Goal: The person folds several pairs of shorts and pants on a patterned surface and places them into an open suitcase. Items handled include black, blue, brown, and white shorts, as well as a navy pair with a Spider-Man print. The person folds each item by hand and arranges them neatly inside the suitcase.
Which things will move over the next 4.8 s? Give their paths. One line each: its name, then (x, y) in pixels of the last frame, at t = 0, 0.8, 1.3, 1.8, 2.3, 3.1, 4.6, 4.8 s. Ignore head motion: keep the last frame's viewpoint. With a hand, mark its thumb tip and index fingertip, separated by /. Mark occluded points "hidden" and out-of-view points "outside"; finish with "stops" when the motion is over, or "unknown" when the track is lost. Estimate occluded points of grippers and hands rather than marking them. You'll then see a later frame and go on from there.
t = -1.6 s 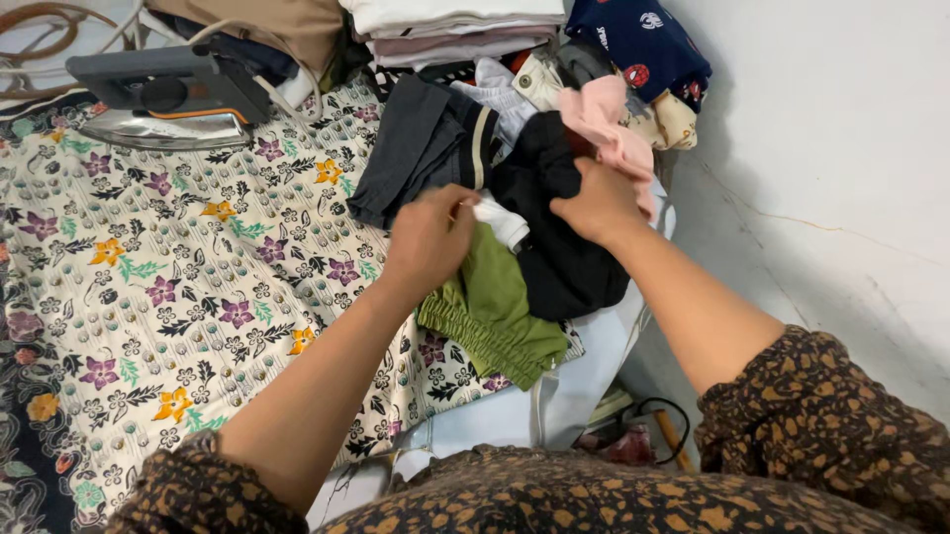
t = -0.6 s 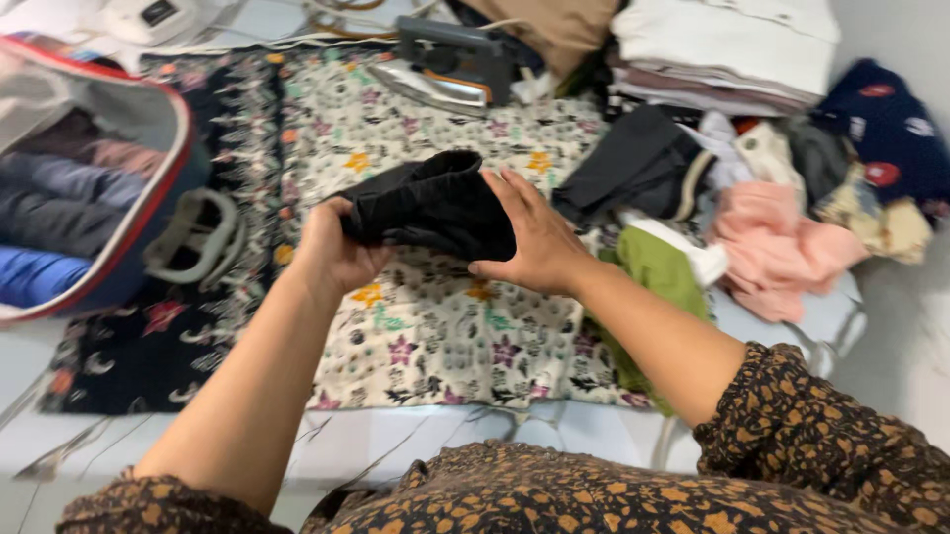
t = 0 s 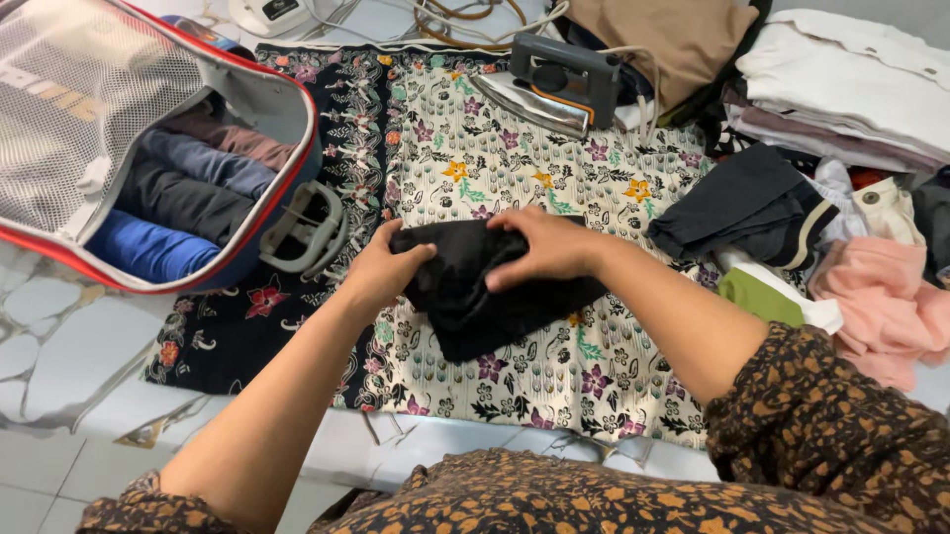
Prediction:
black pants: (482, 289) (493, 197) (489, 203) (453, 155) (447, 155) (464, 196) (491, 271) (486, 262)
left hand: (429, 251)/(397, 224) (400, 153)/(398, 163) (430, 128)/(411, 135) (413, 145)/(399, 129) (427, 199)/(423, 180) (475, 308)/(516, 274) (471, 327)/(470, 332) (474, 336)/(468, 350)
right hand: (502, 280)/(496, 232) (534, 155)/(558, 125) (509, 143)/(514, 132) (511, 132)/(510, 115) (469, 184)/(486, 188) (546, 290)/(551, 275) (566, 298)/(554, 305) (568, 324)/(578, 304)

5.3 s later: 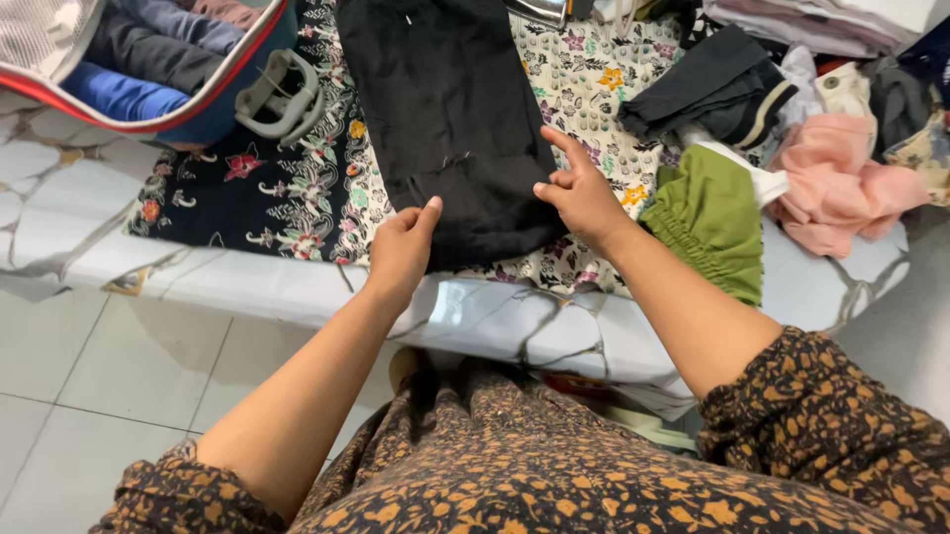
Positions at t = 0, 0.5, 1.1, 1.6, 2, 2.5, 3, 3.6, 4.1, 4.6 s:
black pants: (450, 126) (471, 146) (465, 161) (459, 139) (458, 138) (456, 123) (454, 114) (450, 101) (445, 97) (431, 78)
left hand: (435, 205)/(434, 239) (451, 274)/(438, 275) (473, 313)/(474, 272) (437, 242)/(429, 254) (470, 280)/(476, 247) (446, 266)/(444, 252) (427, 216)/(409, 199) (433, 226)/(429, 213) (412, 178)/(400, 171) (422, 210)/(425, 172)
right hand: (536, 194)/(543, 141) (573, 260)/(554, 238) (569, 263)/(558, 257) (547, 225)/(555, 213) (545, 232)/(560, 225) (541, 263)/(542, 234) (539, 203)/(556, 197) (546, 226)/(537, 196) (528, 175)/(549, 162) (511, 191)/(516, 167)

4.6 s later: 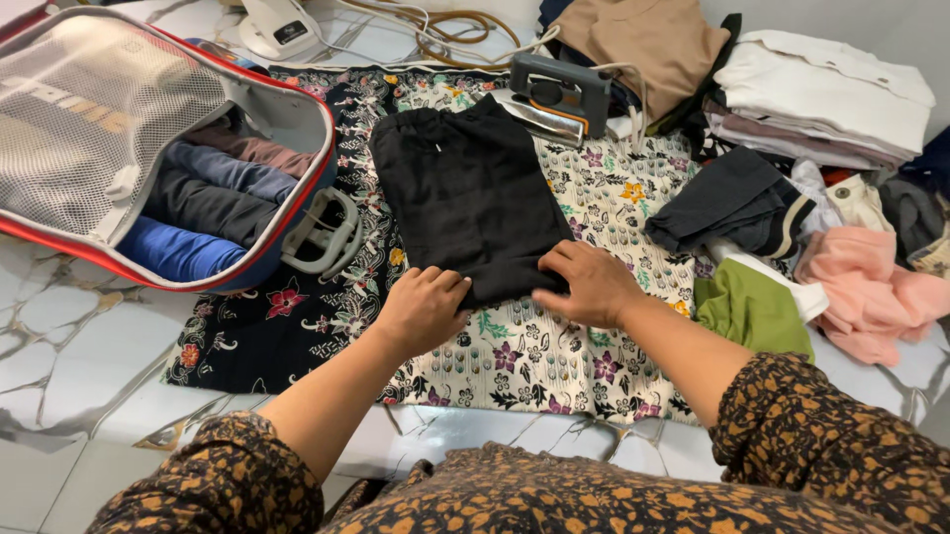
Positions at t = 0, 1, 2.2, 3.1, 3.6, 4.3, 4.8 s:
black pants: (468, 200) (471, 219) (477, 233) (477, 220) (481, 223) (486, 233) (502, 256)
left hand: (465, 315)/(465, 279) (425, 287)/(418, 251) (429, 272)/(414, 265) (424, 272)/(424, 252) (423, 250)/(449, 226) (438, 257)/(443, 244) (471, 226)/(465, 198)
right hand: (546, 291)/(547, 269) (539, 279)/(545, 258) (542, 271)/(548, 243) (534, 255)/(529, 247) (551, 261)/(521, 228) (540, 247)/(537, 230) (548, 245)/(538, 227)

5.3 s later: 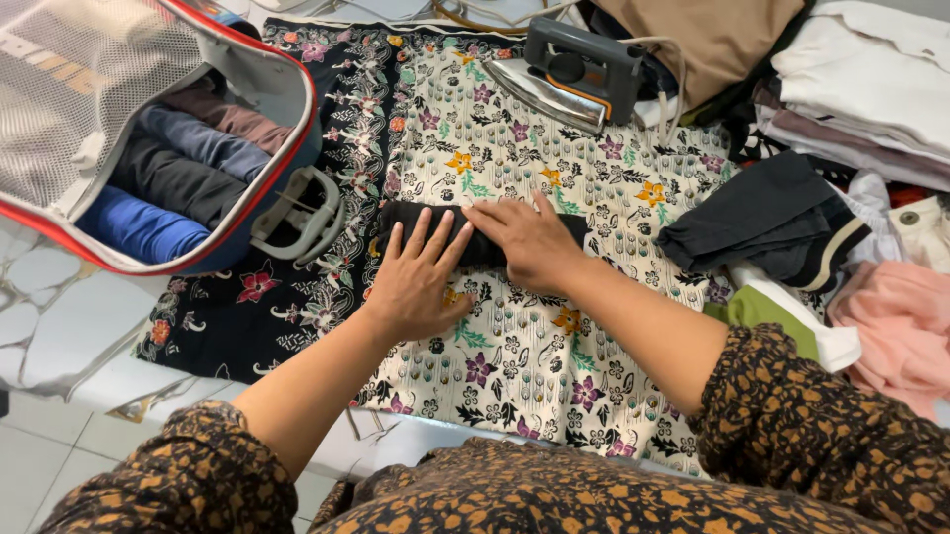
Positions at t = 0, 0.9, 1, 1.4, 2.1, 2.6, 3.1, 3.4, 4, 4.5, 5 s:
black pants: (478, 237) (346, 111) (263, 62) (111, 25) (75, 5) (102, 16) (141, 37) (130, 35) (251, 66) stops
small white garment: (805, 317) (805, 317) (805, 317) (805, 317) (805, 317) (805, 317) (805, 317) (805, 317) (805, 317) (785, 287) (933, 217)
left hand: (471, 300)/(464, 223) (252, 150)/(258, 127) (211, 126)/(218, 102) (168, 67)/(205, 54) (215, 69)/(220, 37) (267, 134)/(260, 66) (279, 145)/(288, 93) (279, 135)/(284, 97) (526, 235)/(535, 230) (724, 260)/(696, 214) (760, 235)/(752, 231)
right hand: (514, 247)/(469, 206) (444, 115)/(462, 115) (398, 77)/(409, 84) (274, 64)/(304, 73) (248, 79)/(261, 51) (287, 132)/(291, 100) (307, 146)/(313, 109) (297, 109)/(291, 102) (630, 259)/(621, 249) (798, 321)/(830, 307) outside

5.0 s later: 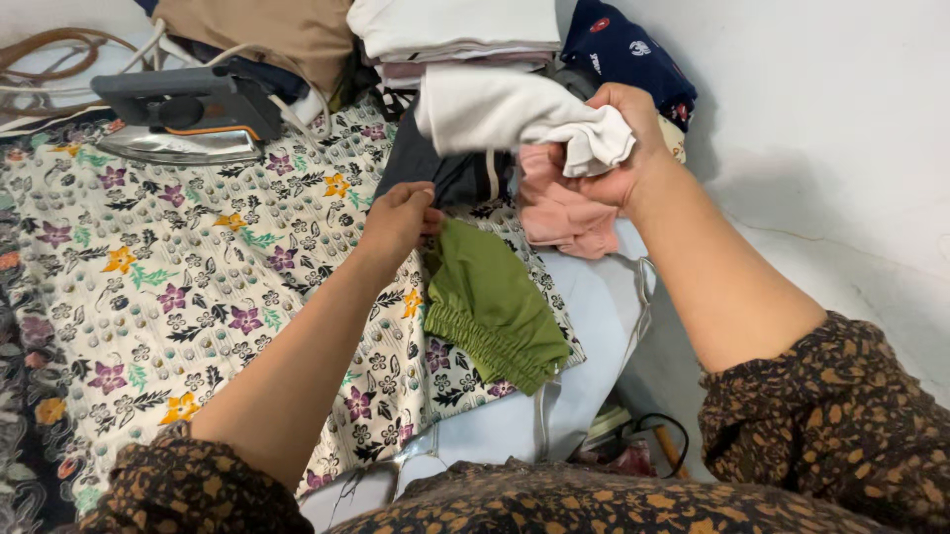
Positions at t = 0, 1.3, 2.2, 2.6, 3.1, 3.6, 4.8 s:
small white garment: (527, 116) (219, 318) (269, 308) (195, 250) (43, 240) (167, 303) (200, 323)
left hand: (431, 192)/(436, 187) (105, 314)/(123, 303) (192, 284)/(202, 318) (92, 233)/(99, 232) outside (150, 381)/(140, 351) (181, 394)/(171, 394)
right hand: (588, 101)/(550, 108) (276, 218)/(284, 238) (346, 194)/(344, 213) (291, 186)/(306, 177) (169, 219)/(176, 222) (308, 309)/(299, 273) (301, 318)/(317, 307)

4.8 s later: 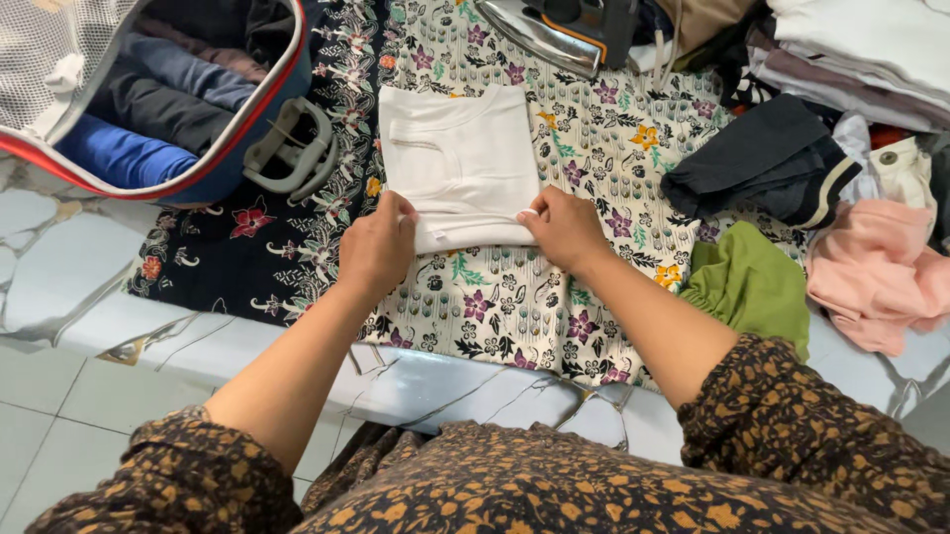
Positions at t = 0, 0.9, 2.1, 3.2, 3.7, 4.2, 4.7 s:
left hand: (412, 215)/(403, 210) (411, 240)/(410, 230) (401, 237)/(405, 215) (396, 224)/(402, 191) (396, 188)/(379, 172) (407, 221)/(402, 188) (392, 165)/(383, 146)
right hand: (521, 217)/(535, 216) (530, 224)/(523, 214) (523, 226)/(515, 203) (502, 217)/(505, 183) (512, 188)/(528, 172) (510, 201)/(510, 180) (513, 183)/(520, 180)

